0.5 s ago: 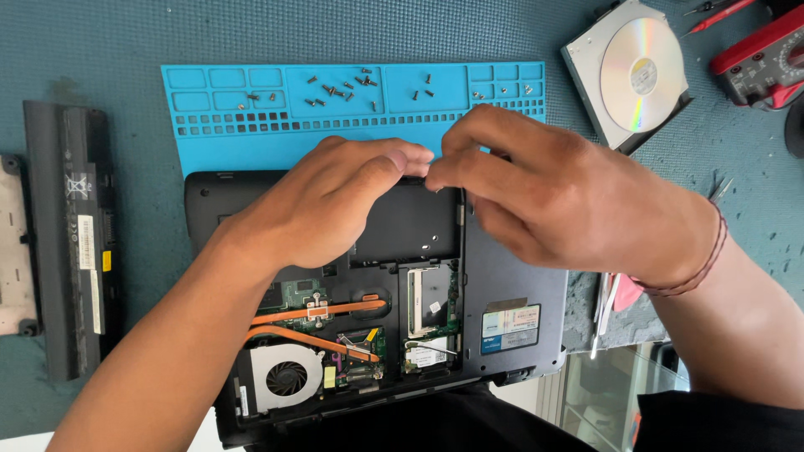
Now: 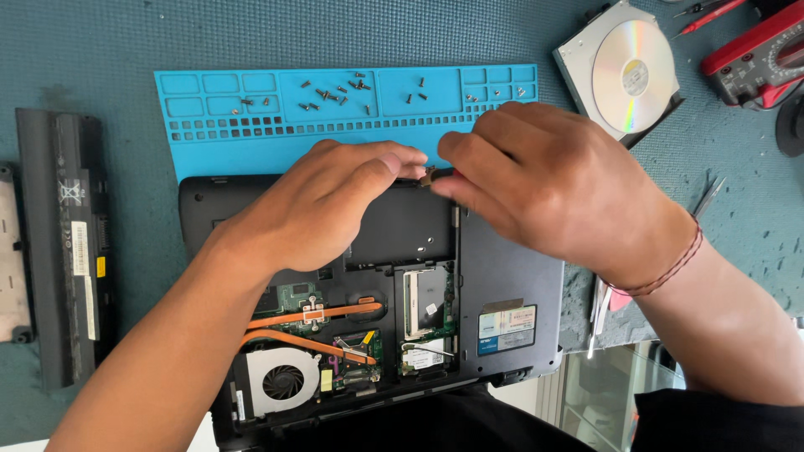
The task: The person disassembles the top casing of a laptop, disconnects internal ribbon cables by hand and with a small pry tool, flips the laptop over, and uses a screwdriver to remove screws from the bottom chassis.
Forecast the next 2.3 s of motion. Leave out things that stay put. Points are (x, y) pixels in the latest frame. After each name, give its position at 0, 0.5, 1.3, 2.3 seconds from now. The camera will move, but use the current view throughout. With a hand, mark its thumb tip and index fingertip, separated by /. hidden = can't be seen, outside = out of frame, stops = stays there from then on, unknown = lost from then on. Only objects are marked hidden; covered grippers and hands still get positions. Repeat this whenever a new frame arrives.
left hand: (386, 156)/(426, 164) (387, 148)/(425, 162) (383, 132)/(423, 157) (384, 136)/(422, 166)
right hand: (440, 185)/(452, 164) (455, 177)/(438, 168) (468, 175)/(444, 181) (445, 193)/(439, 169)

